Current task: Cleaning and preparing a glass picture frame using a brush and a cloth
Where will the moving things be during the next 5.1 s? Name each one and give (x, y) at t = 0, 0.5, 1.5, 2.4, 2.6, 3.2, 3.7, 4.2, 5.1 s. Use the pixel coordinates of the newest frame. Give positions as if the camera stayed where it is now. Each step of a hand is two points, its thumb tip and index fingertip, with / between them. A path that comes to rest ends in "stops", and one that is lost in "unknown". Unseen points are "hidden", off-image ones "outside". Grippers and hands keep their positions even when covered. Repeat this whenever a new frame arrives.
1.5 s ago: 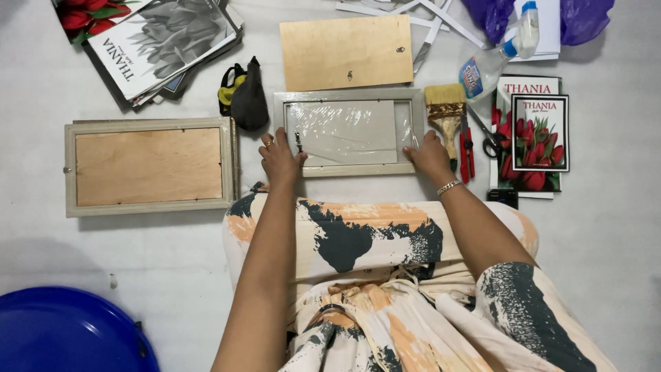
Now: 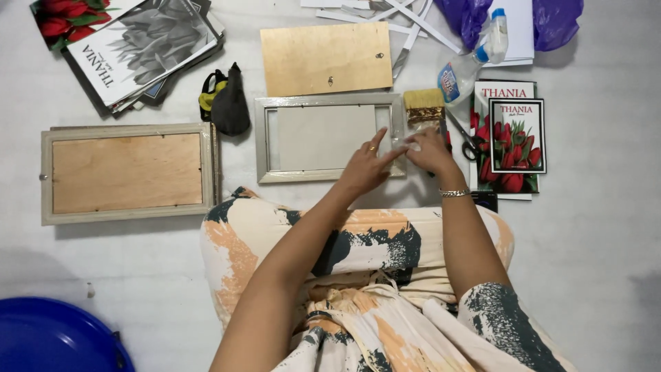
tulip print with grey back: (327, 137) (327, 137) (327, 137) (327, 137) (327, 137) (322, 132) (354, 119) (528, 115) (500, 139)
clear plastic wrap: (401, 146) (396, 138) (406, 138) (415, 157) stops
red utility knife: (447, 142) (449, 133) (452, 125) (437, 161) (438, 164) (442, 174) stops
left hand: (387, 171)/(403, 145) (380, 168)/(388, 149) (408, 181)/(415, 157) (330, 181)/(331, 160) (284, 171)/(275, 153) (303, 169)/(282, 146) (270, 156)/(256, 146) (266, 154)/(257, 144) (265, 155)/(258, 149)
right hand: (404, 151)/(406, 142) (412, 153)/(438, 140) (443, 149)/(452, 136) (425, 156)/(442, 147) (418, 141)/(428, 130) (371, 152)/(376, 145) (394, 134)/(403, 121) (590, 154)/(596, 136) (504, 135)/(499, 123)

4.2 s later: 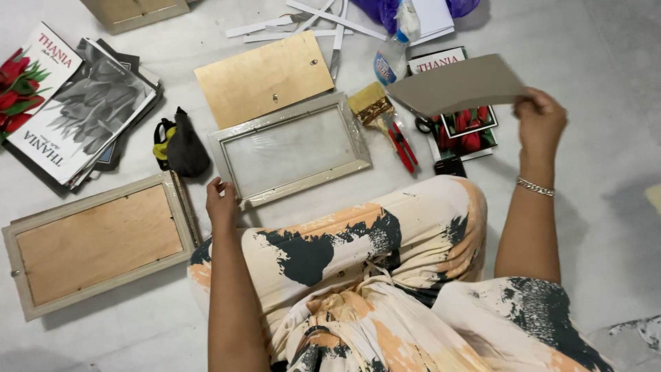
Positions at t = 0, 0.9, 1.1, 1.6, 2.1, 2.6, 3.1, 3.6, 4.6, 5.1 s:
tulip print with grey back: (456, 85) (445, 113) stops
wide paintbrush: (375, 112) (375, 112) (375, 112) (375, 112) (375, 112) (378, 110) (347, 122) (328, 139) (322, 128) (314, 136)
left hand: (230, 185)/(220, 178) (230, 187)/(223, 183) (231, 188)/(225, 184) (230, 190)/(219, 187) (233, 191)/(220, 189) (234, 189)/(221, 188) (236, 186)/(223, 187) (239, 188)/(222, 185) (222, 180)/(203, 180) (224, 181)/(205, 183)
right hand: (523, 106)/(523, 88) (448, 108)/(441, 99) (402, 122)/(400, 120) (396, 146)/(419, 125) (400, 135)/(403, 132) (394, 135)/(404, 135) (389, 107)/(394, 98) (335, 130)/(336, 119) (332, 116)/(333, 103) (320, 126)/(326, 116)

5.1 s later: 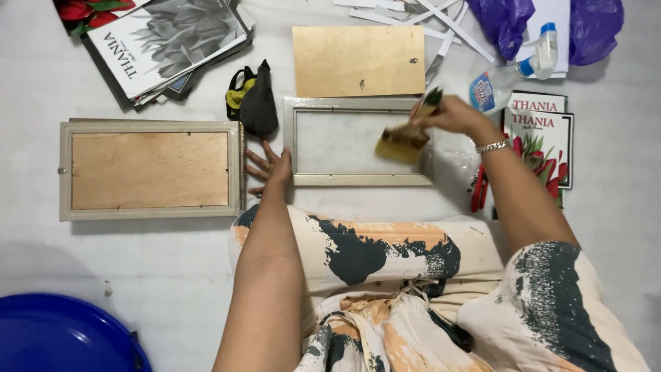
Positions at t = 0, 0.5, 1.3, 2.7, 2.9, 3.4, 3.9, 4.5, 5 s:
wide paintbrush: (408, 137) (374, 141) (348, 102) (323, 89) (325, 106) (316, 106) (319, 142) (313, 142) (308, 109)
right hand: (412, 129)/(418, 120) (381, 133)/(381, 124) (349, 107)/(349, 95) (319, 79)/(329, 77) (318, 93)/(333, 87) (313, 98)/(321, 92) (314, 115)/(321, 117) (305, 120)/(314, 117) (304, 94)/(315, 94)

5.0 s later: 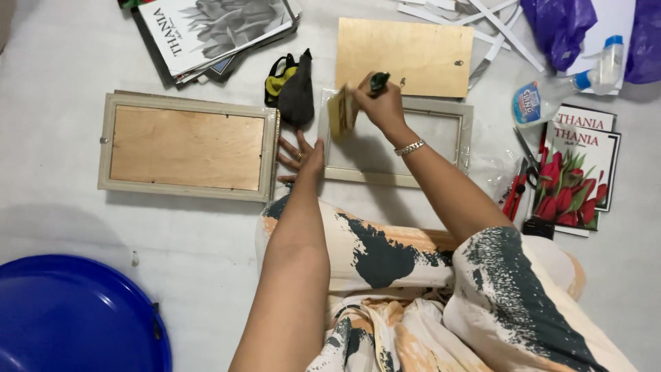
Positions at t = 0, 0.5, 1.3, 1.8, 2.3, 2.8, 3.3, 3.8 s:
wide paintbrush: (349, 107) (363, 113) (454, 121) (464, 169) (471, 100) (463, 165) (390, 159) (343, 151)
right hand: (350, 93)/(360, 94) (372, 126)/(369, 121) (463, 133)/(465, 117) (456, 150)/(473, 148) (471, 79)/(485, 84) (463, 167)/(464, 151) (389, 156)/(385, 140) (336, 142)/(338, 133)

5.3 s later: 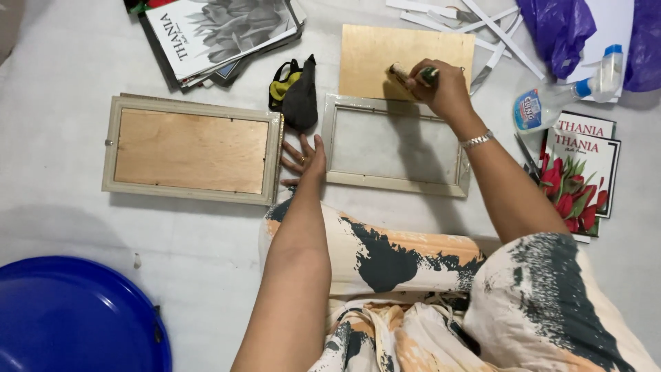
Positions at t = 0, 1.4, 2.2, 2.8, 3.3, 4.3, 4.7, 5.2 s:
wide paintbrush: (406, 80) (460, 126) (452, 145) (357, 148) (479, 93) (495, 112) (489, 117) (489, 117)
clear spray bottle: (549, 101) (549, 101) (549, 101) (549, 101) (549, 101) (549, 101) (546, 105) (562, 125)
right hand: (407, 85)/(411, 76) (472, 126)/(472, 117) (465, 140)/(462, 133) (362, 133)/(361, 129) (479, 120)/(470, 107) (497, 143)/(493, 140) (554, 95)/(589, 92) (569, 103)/(612, 81)

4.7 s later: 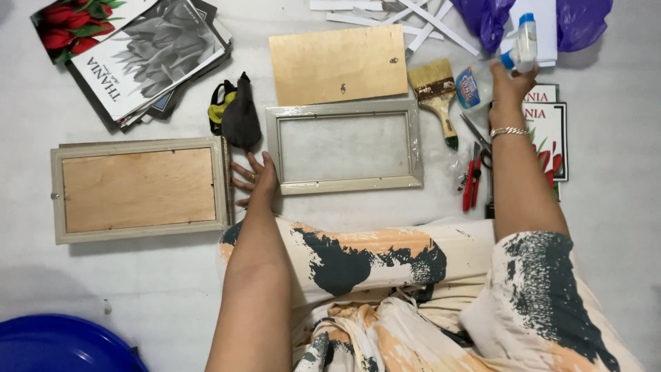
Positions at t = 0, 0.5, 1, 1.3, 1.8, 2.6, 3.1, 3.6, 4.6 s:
clear spray bottle: (485, 77) (488, 100) (427, 176) (408, 174) (488, 82) (477, 84) stops
dark grey and yellow cloth: (237, 114) (237, 114) (237, 114) (237, 114) (237, 114) (237, 114) (239, 113) (377, 147) (366, 147)
right hand: (495, 65)/(530, 56) (497, 74)/(531, 46) (384, 161)/(396, 154) (369, 149)/(378, 145) (502, 50)/(529, 48) (307, 133)/(296, 126) (245, 114)/(238, 111) (367, 134)/(377, 125) (360, 141)/(360, 126)

